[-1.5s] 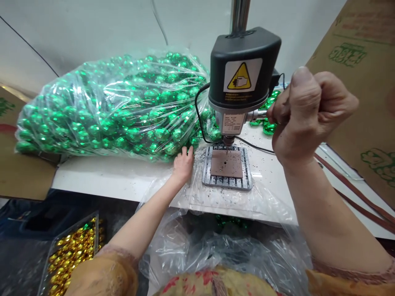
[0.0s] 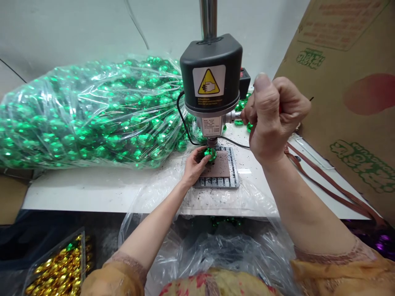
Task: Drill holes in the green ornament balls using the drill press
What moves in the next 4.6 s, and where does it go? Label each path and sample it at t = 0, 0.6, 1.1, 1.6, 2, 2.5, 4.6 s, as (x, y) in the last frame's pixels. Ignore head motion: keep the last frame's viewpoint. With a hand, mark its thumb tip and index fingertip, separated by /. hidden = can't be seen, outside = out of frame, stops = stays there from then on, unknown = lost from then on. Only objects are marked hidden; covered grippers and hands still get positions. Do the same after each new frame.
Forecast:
drill press lever with red knob: (246, 114) (246, 114) (246, 120) (245, 122) (244, 123) hidden (247, 83)
left hand: (210, 155)/(207, 147) (217, 166)/(211, 151) (218, 167)/(212, 153) (218, 167)/(212, 153) (218, 167)/(212, 154) (219, 167)/(212, 153) (241, 195)/(248, 190)
right hand: (261, 75)/(264, 115) (261, 77)/(264, 116) (258, 99)/(260, 135) (254, 116)/(256, 144) (247, 128)/(262, 148) unknown

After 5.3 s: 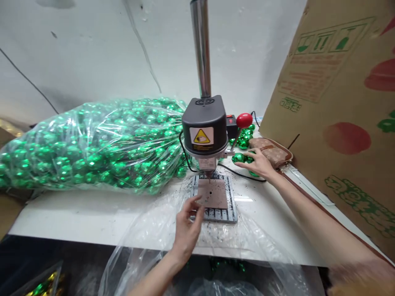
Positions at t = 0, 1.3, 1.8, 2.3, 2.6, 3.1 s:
green faceted ornament ball: hidden (172, 192) (171, 189) (169, 194) (167, 199) (165, 198)
left hand: (203, 205)/(200, 196) (180, 202)/(176, 186) (181, 200)/(174, 185) (181, 200)/(174, 187) (188, 211)/(193, 203) (251, 184)/(246, 175)
right hand: (236, 163)/(241, 156) (232, 136)/(235, 132) (233, 138)/(235, 134) unknown

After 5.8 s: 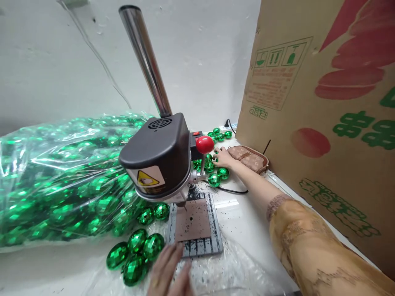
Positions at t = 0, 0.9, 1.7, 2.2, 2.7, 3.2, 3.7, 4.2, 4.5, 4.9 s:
green faceted ornament ball: (117, 255) (117, 255) (117, 255) (117, 255) (117, 255) outside (114, 281) (114, 272) (109, 281) (106, 284)
green faceted ornament ball: (137, 241) (137, 241) (137, 241) (137, 241) (137, 241) (137, 241) (99, 275) (99, 273) (96, 278) (96, 278)
green faceted ornament ball: (134, 269) (134, 269) (134, 269) (134, 269) (134, 269) (134, 269) (134, 269) (135, 286) (133, 293) (131, 295)
handful of green ornament balls: (216, 173) (223, 174) (230, 177) (245, 188) (162, 293) (156, 221) (149, 228) (151, 231) stops
left hand: (192, 266)/(205, 254) (236, 192)/(222, 170) (242, 180)/(228, 168) (261, 199)/(234, 175) (168, 294)/(148, 256) outside/(61, 280) (124, 274)/(112, 255) (119, 277)/(115, 253) (108, 282)/(105, 255) (112, 287)/(106, 259)
right hand: (212, 161)/(212, 155) (225, 165)/(225, 159) (234, 165)/(230, 162) (248, 181)/(243, 172) (163, 287)/(168, 247) (142, 222)/(146, 206) (141, 235)/(141, 214) outside outside/(113, 295) outside

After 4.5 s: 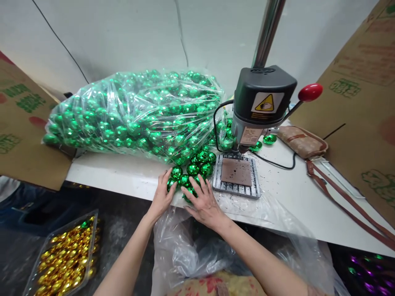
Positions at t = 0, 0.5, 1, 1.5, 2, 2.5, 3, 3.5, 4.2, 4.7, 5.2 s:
green faceted ornament ball: (172, 184) (171, 185) (167, 180) (156, 173) (163, 176) (162, 174) (160, 177) (161, 177) (159, 179) (160, 175) (207, 167)
left hand: (175, 182)/(173, 168) (177, 185)/(174, 170) (166, 178)/(169, 174) (156, 168)/(152, 165) (162, 172)/(158, 168) (157, 171)/(157, 171) (156, 175)/(155, 173) (158, 175)/(156, 173) (162, 177)/(150, 173) (156, 173)/(151, 169) (207, 163)/(204, 155)
right hand: (187, 205)/(182, 187) (187, 208)/(181, 194) (227, 190)/(226, 182) (272, 163)/(278, 152) (192, 220)/(181, 213) (187, 193)/(182, 180) (190, 200)/(184, 186) (190, 205)/(182, 191) (196, 211)/(188, 202) (202, 203)/(198, 197) (292, 152)/(301, 144)

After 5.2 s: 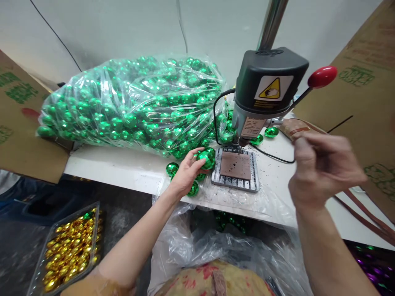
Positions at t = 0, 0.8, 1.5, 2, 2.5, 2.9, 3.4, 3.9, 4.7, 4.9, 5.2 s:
drill press lever with red knob: (315, 83) (315, 83) (310, 83) (309, 85) (308, 85) (309, 84) (309, 85) (308, 99) (291, 123) (288, 127) (283, 130)
green faceted ornament ball: (206, 160) (230, 161) (231, 156) (233, 156) (234, 157) (237, 158) stops
left hand: (206, 157)/(203, 148) (234, 157)/(229, 150) (234, 158)/(226, 149) (237, 158)/(231, 148) (239, 162)/(232, 150) (244, 162)/(237, 150) (241, 163)/(235, 150) (243, 164)/(236, 153) stops
right hand: (295, 144)/(307, 135) (340, 41)/(330, 45) (324, 19)/(309, 58) (323, 23)/(309, 62) (321, 24)/(309, 61) (319, 29)/(308, 64) (326, 16)/(309, 65) (332, 34)/(322, 87) (311, 114)/(301, 145) (300, 123)/(294, 150) (285, 139)/(291, 159)

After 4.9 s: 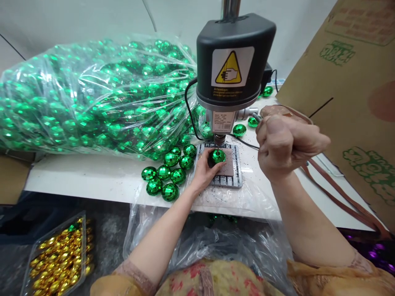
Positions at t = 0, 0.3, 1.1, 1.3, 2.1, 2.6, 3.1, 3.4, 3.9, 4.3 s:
drill press lever with red knob: (260, 122) (257, 125) (265, 107) (263, 108) (267, 106) (273, 101) (269, 102) (271, 97) (267, 94) (268, 102)
green faceted ornament ball: (218, 156) (218, 156) (220, 224) hidden hidden hidden hidden hidden hidden hidden
green faceted ornament ball: (170, 192) (170, 192) (170, 192) (170, 193) (201, 171) (210, 155) (214, 155) (215, 155) (218, 156) (218, 157)
left hand: (224, 162)/(218, 150) (225, 162)/(217, 150) (231, 247)/(225, 220) (178, 197)/(176, 187) (204, 174)/(197, 160) (214, 160)/(207, 147) (220, 161)/(213, 147) (221, 161)/(214, 146) (224, 163)/(217, 149) (223, 164)/(217, 149)
right hand: (270, 118)/(268, 150) (257, 138)/(267, 159) (297, 32)/(286, 92) (299, 34)/(293, 93) (298, 30)/(287, 92) (301, 29)/(289, 91) (295, 34)/(288, 91) (293, 15)/(289, 80) (283, 0)/(293, 53) (291, 33)/(285, 92)

